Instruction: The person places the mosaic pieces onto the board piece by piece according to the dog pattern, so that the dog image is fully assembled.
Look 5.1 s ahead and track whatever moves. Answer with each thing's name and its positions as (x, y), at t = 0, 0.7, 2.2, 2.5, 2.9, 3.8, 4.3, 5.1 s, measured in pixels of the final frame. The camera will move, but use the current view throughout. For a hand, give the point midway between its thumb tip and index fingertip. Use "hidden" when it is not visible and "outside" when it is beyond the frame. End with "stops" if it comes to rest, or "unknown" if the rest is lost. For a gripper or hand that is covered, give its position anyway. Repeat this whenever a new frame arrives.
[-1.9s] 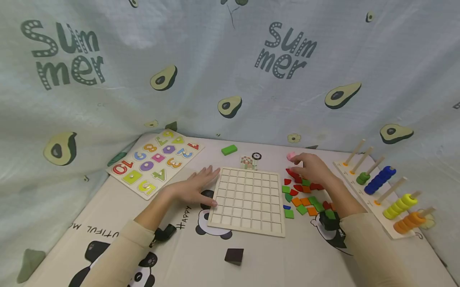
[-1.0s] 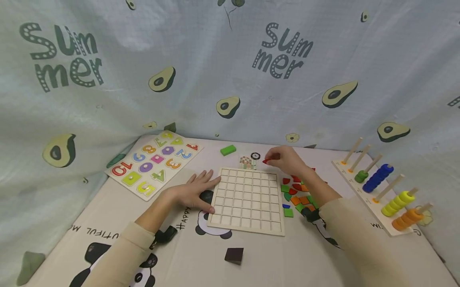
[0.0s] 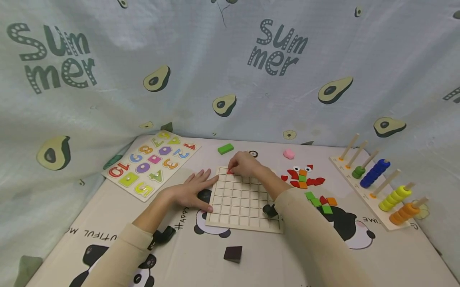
orange square tile: (303, 172) hidden (276, 156) (244, 165) (239, 170) stops
right hand: (226, 171) (276, 157) (273, 157) (242, 166) (235, 171) (249, 164) (311, 171) (315, 175)

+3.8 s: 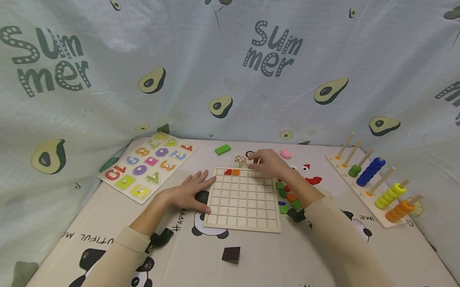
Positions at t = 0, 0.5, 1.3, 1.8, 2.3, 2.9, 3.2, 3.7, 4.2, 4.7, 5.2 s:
red quarter-circle tile: (317, 180) (317, 180) (318, 176) (263, 158) (244, 170) stops
red quarter-circle tile: (309, 181) (309, 181) (309, 181) (309, 181) (309, 181) (309, 181) (309, 181) (309, 181) (309, 181) (299, 165) (228, 170)
right hand: (246, 164) (307, 170) (311, 175) (260, 158) (239, 170) (239, 172) (242, 169) (294, 164) (307, 180) (293, 165) (228, 169)

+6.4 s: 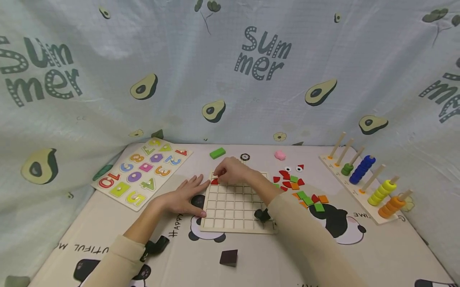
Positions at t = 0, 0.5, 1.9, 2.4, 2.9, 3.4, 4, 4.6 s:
white eye tile: (287, 169) hidden (261, 161) (226, 175) (223, 181) stops
right hand: (214, 177) (268, 156) (258, 160) (224, 173) (219, 180) (219, 181) (256, 156) (297, 166)

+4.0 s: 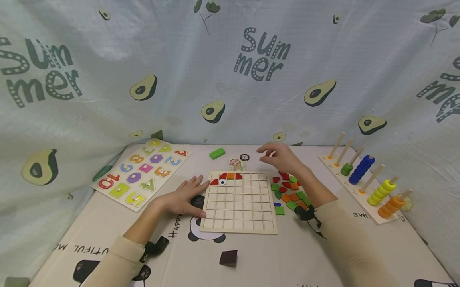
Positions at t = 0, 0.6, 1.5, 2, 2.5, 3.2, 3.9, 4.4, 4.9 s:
white tile with red triangle: (300, 166) (300, 166) (268, 159) (229, 179) (230, 182) stops
white eye tile: (298, 169) (298, 169) (298, 169) (298, 169) (298, 169) (298, 169) (298, 169) (298, 169) (270, 162)
right hand: (256, 157) (297, 166) (265, 159) (228, 178) (227, 182) (229, 177) (292, 164) (294, 168) (266, 161)

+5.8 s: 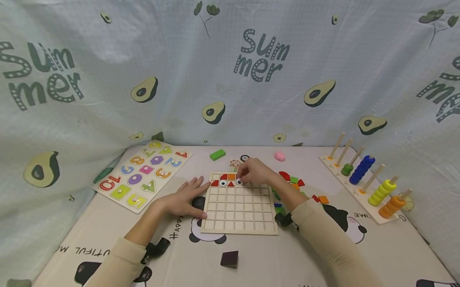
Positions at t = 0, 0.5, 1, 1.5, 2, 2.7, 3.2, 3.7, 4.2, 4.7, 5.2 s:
red quarter-circle tile: (284, 175) (284, 175) (284, 175) (284, 175) (284, 175) (256, 171) (249, 181) stops
right hand: (236, 180) (236, 183) (254, 165) (277, 168) (278, 172) (252, 168) (243, 179) (241, 182) (254, 175) (303, 192) (315, 207)

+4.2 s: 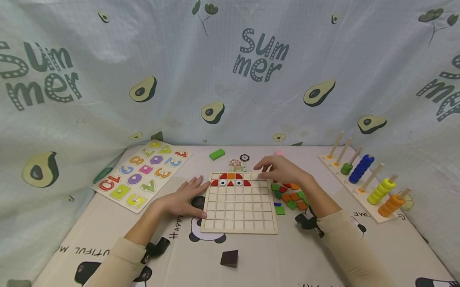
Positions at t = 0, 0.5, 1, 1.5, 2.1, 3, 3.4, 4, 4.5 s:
green square tile: hidden (319, 207) (318, 207) (314, 204) (241, 178) (213, 189) stops
right hand: (253, 174) (302, 192) (315, 207) (309, 202) (238, 178) (210, 190) (212, 187) (262, 165) (272, 179)

